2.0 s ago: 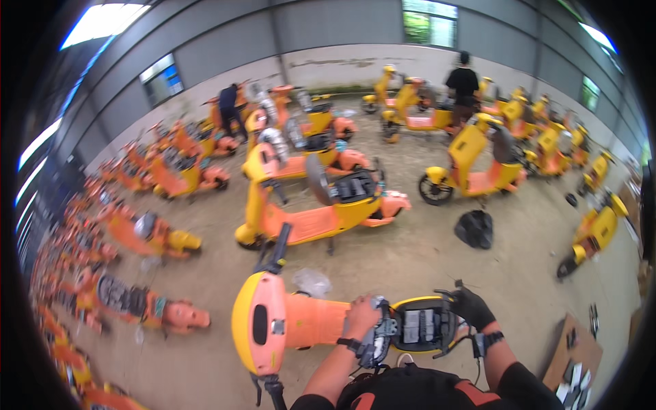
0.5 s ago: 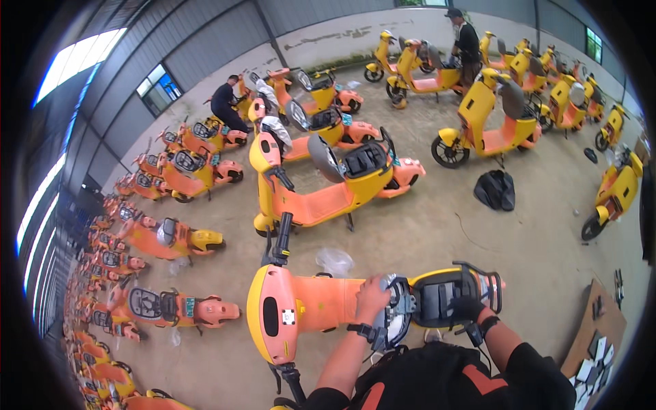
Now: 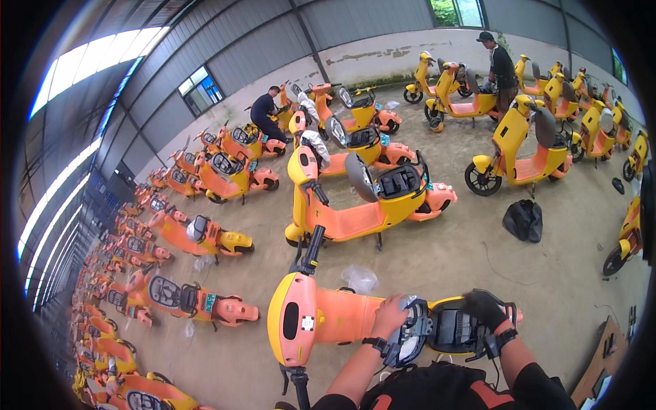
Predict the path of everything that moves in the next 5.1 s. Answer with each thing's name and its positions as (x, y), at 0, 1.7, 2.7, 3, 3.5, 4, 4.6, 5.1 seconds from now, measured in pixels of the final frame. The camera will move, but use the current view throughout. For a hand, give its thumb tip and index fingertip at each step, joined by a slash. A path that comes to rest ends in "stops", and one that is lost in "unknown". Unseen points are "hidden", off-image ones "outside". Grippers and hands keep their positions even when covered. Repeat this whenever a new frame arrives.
right hand: (467, 306)/(466, 302) (482, 323)/(486, 315) (473, 322)/(470, 320) (483, 303)/(480, 303) (473, 319)/(473, 314) (488, 316)/(488, 308) (484, 320)/(484, 314) (465, 319)/(461, 317)

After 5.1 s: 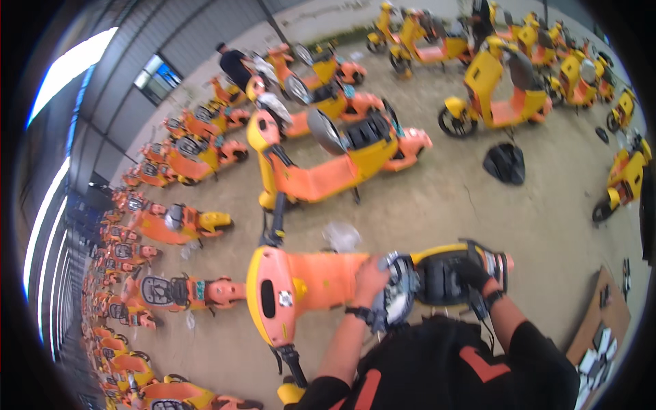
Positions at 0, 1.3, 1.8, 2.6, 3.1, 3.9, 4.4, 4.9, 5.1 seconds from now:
scooter seat with grey cover and white underside: (396, 292) (394, 289) (393, 291) (380, 300) (382, 294) (404, 280) (400, 284) (394, 288) (390, 290)
left hand: (384, 271)/(377, 256) (378, 277)/(373, 261) (383, 273)/(377, 255) (389, 283)/(387, 281) (406, 295)/(407, 298) (420, 292)/(414, 295) (420, 289)/(410, 293) (412, 298)/(406, 301) (405, 298)/(398, 299)
right hand: (453, 272)/(448, 270) (402, 335)/(404, 336) (408, 325)/(411, 326) (402, 313)/(402, 307) (418, 280)/(419, 277) (423, 296)/(421, 298) (422, 304)/(419, 305) (407, 321)/(407, 322) (405, 319)/(406, 318)

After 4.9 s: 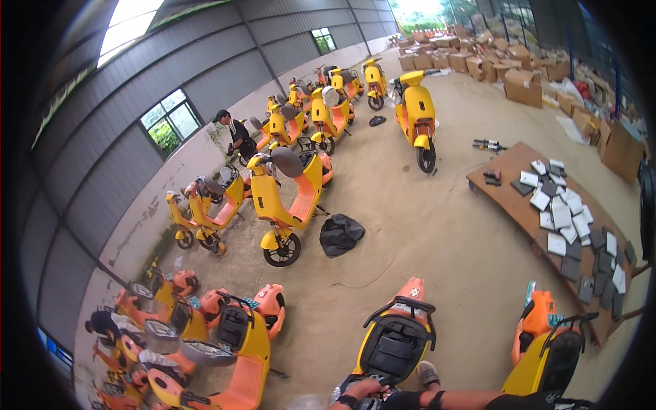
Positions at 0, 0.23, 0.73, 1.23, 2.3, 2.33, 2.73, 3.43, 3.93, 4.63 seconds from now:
black tie straps: hidden hidden (384, 391) (385, 390) (384, 385) (386, 385) (373, 398) (365, 407) stops
left hand: (388, 387)/(388, 393) (385, 392)/(382, 397) (384, 392)/(382, 396) (388, 391)/(386, 397) (384, 385)/(382, 393) (384, 385)/(381, 393) (371, 396)/(369, 403) (353, 388)/(351, 398) (354, 389)/(350, 399) (362, 389)/(358, 398)
right hand: (404, 402)/(405, 401) (401, 402)/(401, 401) (381, 405)/(379, 401) (385, 408)/(382, 403) (384, 394)/(382, 387) (382, 393)/(381, 385) (378, 388)/(372, 388) (391, 390)/(390, 390) (383, 408)/outside (382, 409)/outside

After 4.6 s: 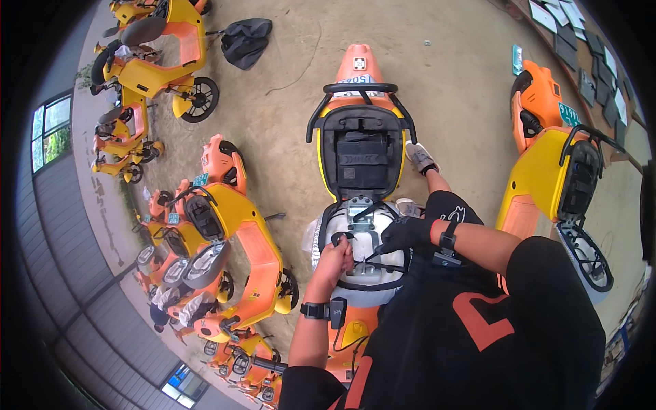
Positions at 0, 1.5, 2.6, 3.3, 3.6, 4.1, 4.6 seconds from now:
black tie straps: (362, 260) (366, 247) (364, 239) (369, 228) (364, 220) (370, 254) (373, 238)
left hand: (346, 236)/(346, 252) (353, 235)/(359, 238) (350, 227)/(351, 238) (365, 237)/(368, 241) (360, 233)/(366, 233) (358, 236)/(364, 238) (364, 241)/(370, 244)
right hand: (382, 250)/(393, 247) (384, 198)/(386, 207) (372, 234)/(375, 238) (381, 213)/(381, 221) (378, 201)/(380, 215) (393, 217)/(392, 231) (369, 195)/(373, 200)

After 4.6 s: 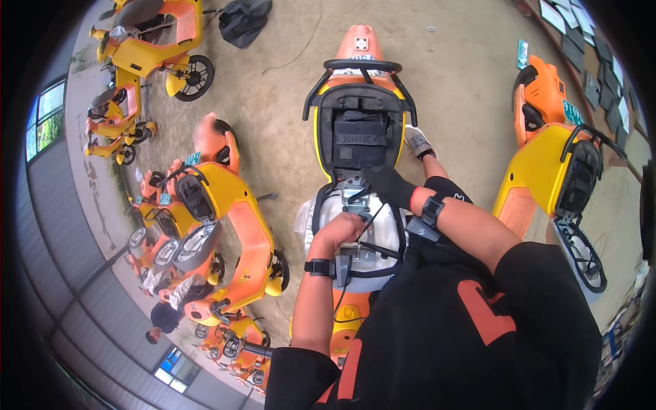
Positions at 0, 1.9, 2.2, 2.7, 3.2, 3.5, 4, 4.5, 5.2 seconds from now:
black tie straps: (369, 221) (369, 212) (373, 215) (356, 221) (362, 224) (359, 223) (357, 225) (353, 224) (349, 228)
left hand: (359, 224)/(366, 227) (361, 214)/(363, 218) (365, 218)/(365, 218) (362, 220)/(364, 219) (360, 223)/(362, 222) (357, 222)/(358, 219) (359, 221)/(356, 218) (356, 224)/(354, 222) (353, 222)/(349, 219)
right hand: (366, 177)/(370, 181) (400, 200)/(403, 206) (413, 194)/(420, 204) (363, 251)/(370, 252) (378, 215)/(372, 212) (359, 222)/(357, 226) (355, 233)/(356, 230) (354, 237)/(354, 235) (352, 235)/(350, 236)

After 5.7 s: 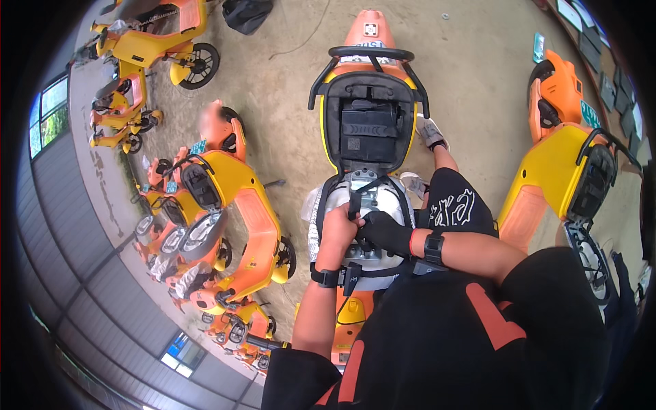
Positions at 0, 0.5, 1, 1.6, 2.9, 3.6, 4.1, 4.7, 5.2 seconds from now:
left hand: (362, 222)/(355, 216) (357, 214)/(351, 213) (358, 211)/(353, 211) (360, 215)/(355, 215) (354, 207)/(351, 208) (362, 217)/(359, 225) (349, 201)/(350, 216) (325, 202)/(325, 204) (296, 198)/(304, 200)
right hand: (355, 230)/(360, 235) (352, 222)/(356, 217) (365, 226)/(369, 227) (364, 225)/(369, 223) (360, 220)/(364, 223) (364, 229)/(366, 220) (358, 223)/(352, 215) (390, 179)/(390, 194) (379, 202)/(378, 209)

